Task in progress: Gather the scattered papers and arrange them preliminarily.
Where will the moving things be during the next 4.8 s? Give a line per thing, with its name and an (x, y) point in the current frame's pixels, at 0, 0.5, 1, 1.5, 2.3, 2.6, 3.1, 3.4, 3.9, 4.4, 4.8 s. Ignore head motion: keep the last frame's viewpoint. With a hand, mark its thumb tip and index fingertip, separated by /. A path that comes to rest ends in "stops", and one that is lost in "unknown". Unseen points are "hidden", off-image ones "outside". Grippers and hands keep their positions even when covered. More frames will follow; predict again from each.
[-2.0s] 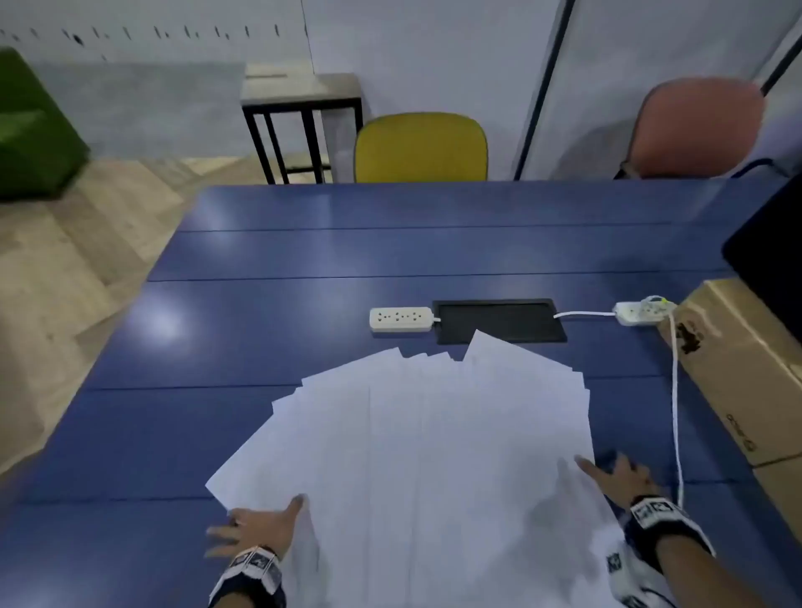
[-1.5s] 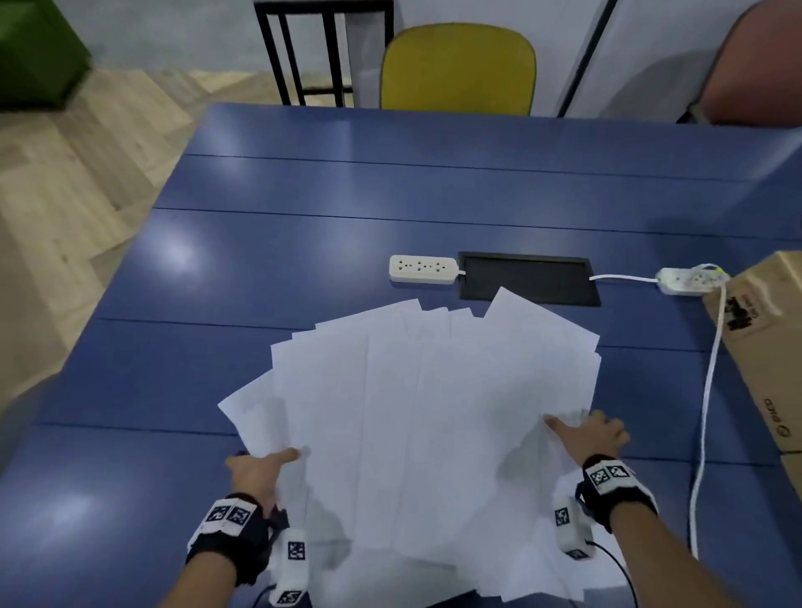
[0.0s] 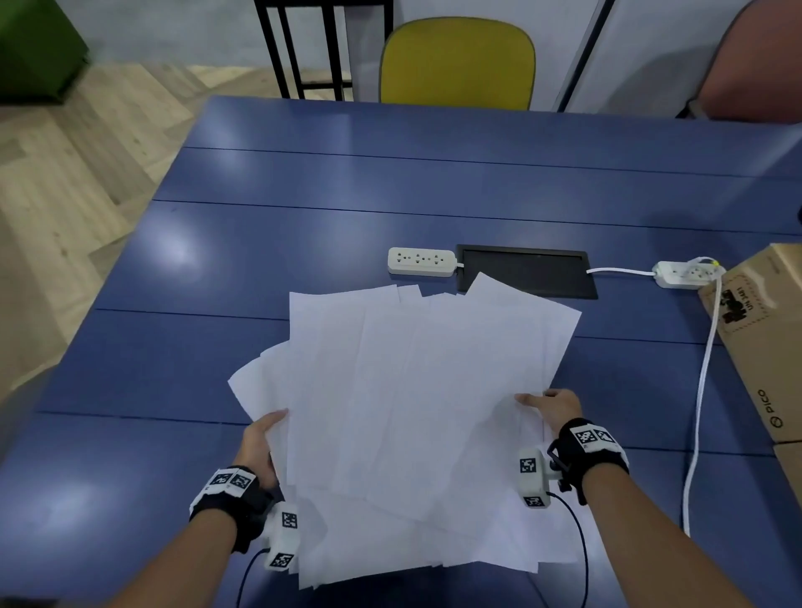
stack of white papers: (414, 426) (425, 425) (436, 413) (436, 353) (451, 421) (440, 423) (438, 417) (434, 426) (443, 421) (419, 401) (449, 428)
left hand: (295, 413)/(310, 416) (336, 421)/(328, 407) (293, 387)/(288, 368) (309, 360)/(323, 326) (398, 387)/(397, 393) (368, 374)/(315, 357) (395, 386)/(354, 366) (372, 401)/(360, 394) (345, 396)/(337, 391) (279, 358)/(286, 331) (384, 395)/(374, 373)
right hand: (516, 399)/(532, 403) (507, 408)/(520, 398) (550, 424)/(578, 429) (550, 420)/(565, 416) (520, 380)/(533, 382) (508, 382)/(529, 396) (484, 389)/(517, 388) (479, 397)/(500, 399) (535, 409)/(555, 426) (587, 417)/(600, 430) (530, 384)/(530, 389)

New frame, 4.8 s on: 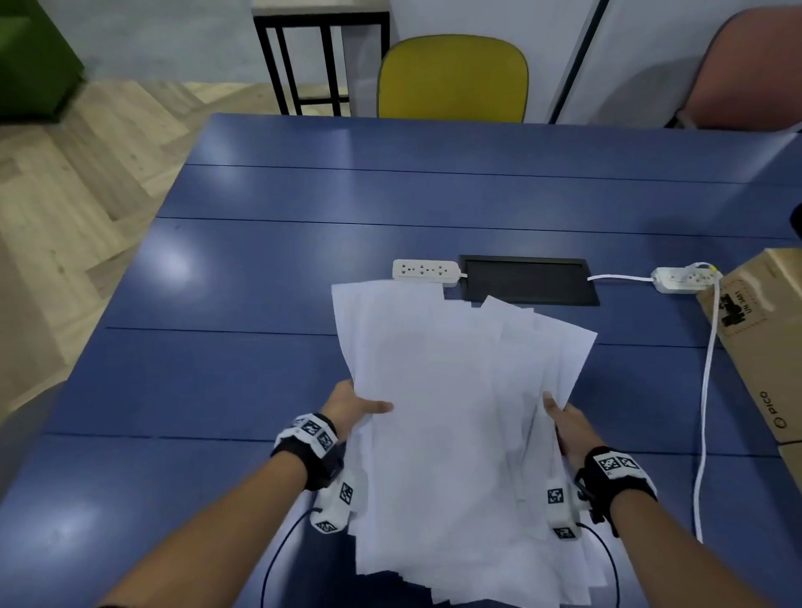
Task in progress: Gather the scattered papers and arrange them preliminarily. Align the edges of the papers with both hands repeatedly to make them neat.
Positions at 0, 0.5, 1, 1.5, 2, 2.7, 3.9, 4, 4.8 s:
stack of white papers: (461, 439) (466, 441) (466, 416) (456, 407) (480, 297) (481, 290) (456, 317) (453, 319) (468, 315)
left hand: (396, 407)/(384, 385) (397, 412)/(392, 394) (408, 413)/(374, 384) (399, 419)/(396, 386) (397, 354)/(391, 323) (396, 341)/(388, 318) (406, 341)/(396, 309) (411, 343)/(402, 307) (402, 340)/(395, 312)
right hand: (540, 392)/(538, 397) (501, 414)/(516, 404) (510, 412)/(522, 397) (497, 400)/(503, 384) (532, 351)/(550, 335) (536, 323)/(552, 303) (496, 299)/(490, 215) (494, 295)/(473, 245) (518, 336)/(526, 318)

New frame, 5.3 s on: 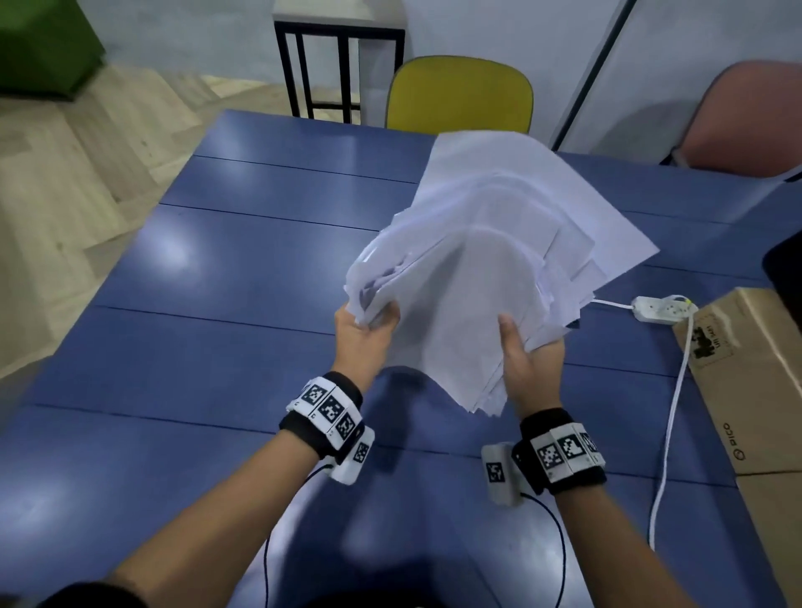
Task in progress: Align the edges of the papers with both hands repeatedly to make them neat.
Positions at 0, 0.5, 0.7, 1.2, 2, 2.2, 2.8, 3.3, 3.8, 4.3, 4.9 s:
stack of white papers: (474, 276) (455, 324) (455, 325) (452, 323) (450, 329) (455, 306) (430, 331) (422, 334) (432, 339) (432, 347) (444, 350)
left hand: (397, 303)/(403, 279) (389, 340)/(381, 295) (396, 343)/(389, 301) (396, 329)/(378, 290) (398, 350)/(396, 316) (402, 319)/(387, 283) (388, 342)/(386, 298) (388, 340)/(389, 301) (390, 341)/(393, 297) (395, 336)/(396, 299) (390, 347)/(390, 317)
right hand: (506, 317)/(516, 302) (517, 357)/(522, 342) (502, 345)/(519, 322) (503, 347)/(518, 326) (476, 357)/(498, 339) (493, 340)/(508, 318) (462, 320)/(479, 217) (415, 332)/(413, 253) (430, 334)/(440, 248) (465, 336)/(482, 260) (488, 389)/(509, 334)

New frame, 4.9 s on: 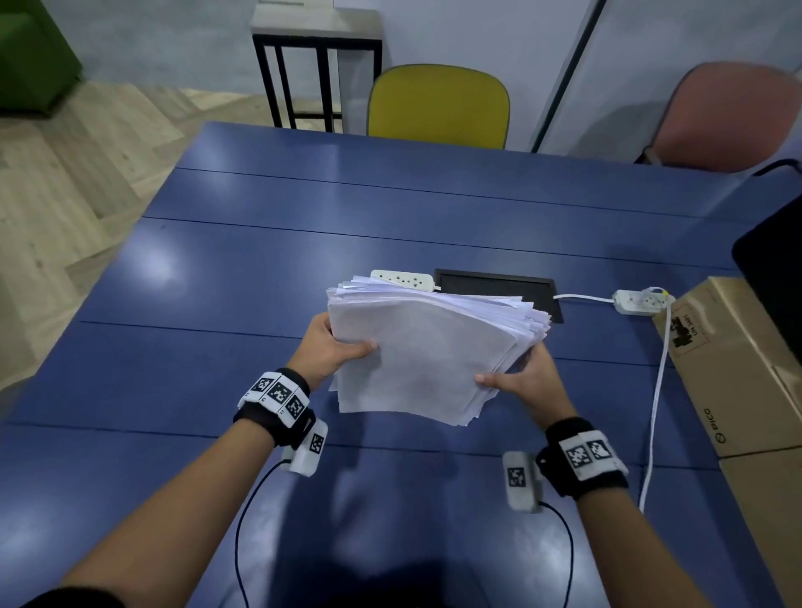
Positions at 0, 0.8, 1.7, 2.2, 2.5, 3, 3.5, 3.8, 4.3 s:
stack of white papers: (430, 347) (429, 343) (432, 359) (415, 404) (424, 370) (430, 273) (405, 333) (413, 390) (455, 389)
left hand: (377, 347)/(375, 318) (381, 355)/(378, 321) (374, 379)/(374, 344) (375, 370)/(385, 361) (383, 382)/(376, 368) (378, 292)/(376, 267) (357, 309)/(352, 297) (352, 357)/(347, 351) (327, 400)/(314, 395)
right hand: (473, 384)/(492, 329) (493, 361)/(490, 340) (477, 402)/(476, 397) (471, 386)/(466, 374) (464, 390)/(467, 375) (489, 316)/(494, 282) (462, 403)/(460, 376) (485, 442)/(481, 413) (550, 394)/(551, 366)

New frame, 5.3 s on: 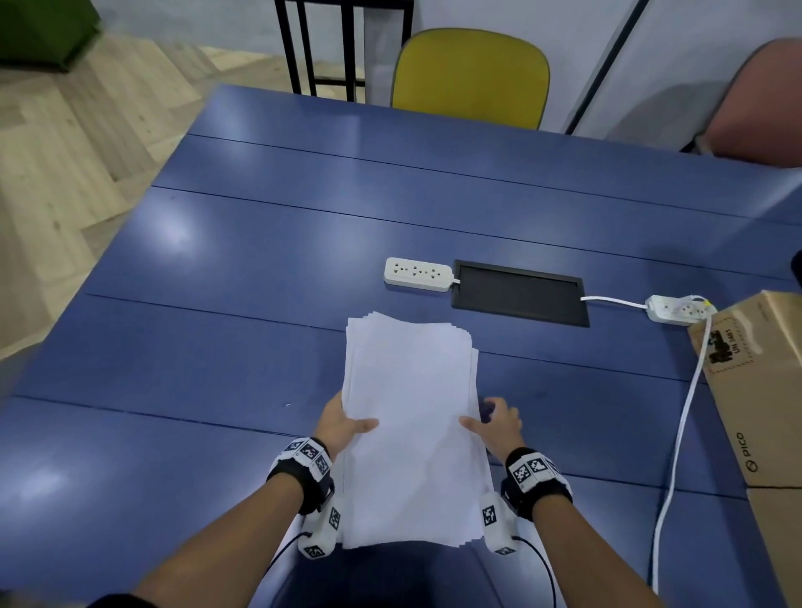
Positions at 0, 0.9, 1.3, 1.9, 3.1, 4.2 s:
stack of white papers: (411, 430) (464, 315) (458, 350) (463, 331) (465, 333) (459, 341)
left hand: (379, 424)/(370, 390) (414, 327)/(403, 306) (402, 355)/(389, 305) (408, 341)/(404, 307) (411, 334)/(403, 284) (405, 325)/(400, 308)
right hand: (459, 417)/(483, 403) (491, 345)/(508, 329) (502, 369)/(514, 348) (497, 361)/(507, 341) (534, 361)/(540, 323) (542, 343)/(551, 317)

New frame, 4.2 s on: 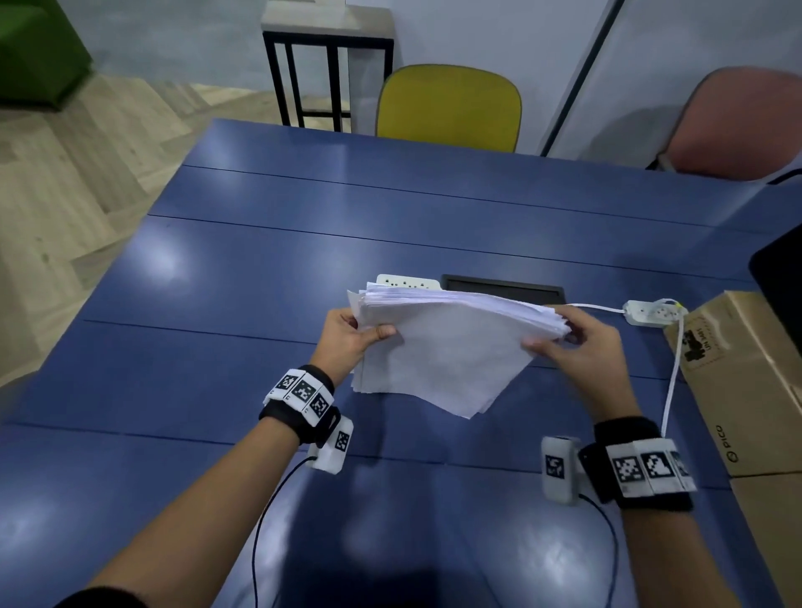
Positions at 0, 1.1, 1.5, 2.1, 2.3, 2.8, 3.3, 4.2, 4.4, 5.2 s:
stack of white papers: (449, 345) (455, 342) (451, 343) (442, 342) (443, 342) (456, 333) (497, 310) (437, 355) (438, 353) (442, 336)
single white paper sheet: hidden hidden hidden hidden (352, 315) (351, 289) (384, 351) hidden hidden hidden
left hand: (398, 332)/(393, 316) (393, 325)/(398, 313) (388, 315)/(394, 309) (355, 305)/(351, 304) (320, 292)/(326, 294) (313, 293)/(322, 296) (331, 309)/(335, 303) (382, 326)/(382, 306) (381, 322)/(379, 302) (379, 341)/(383, 302)
right hand: (524, 342)/(531, 317) (516, 339)/(523, 315) (505, 344)/(516, 319) (491, 331)/(499, 318) (493, 331)/(504, 319) (498, 326)/(506, 319) (515, 316)/(525, 306) (508, 338)/(505, 321) (471, 386)/(490, 347) (497, 348)/(501, 316)

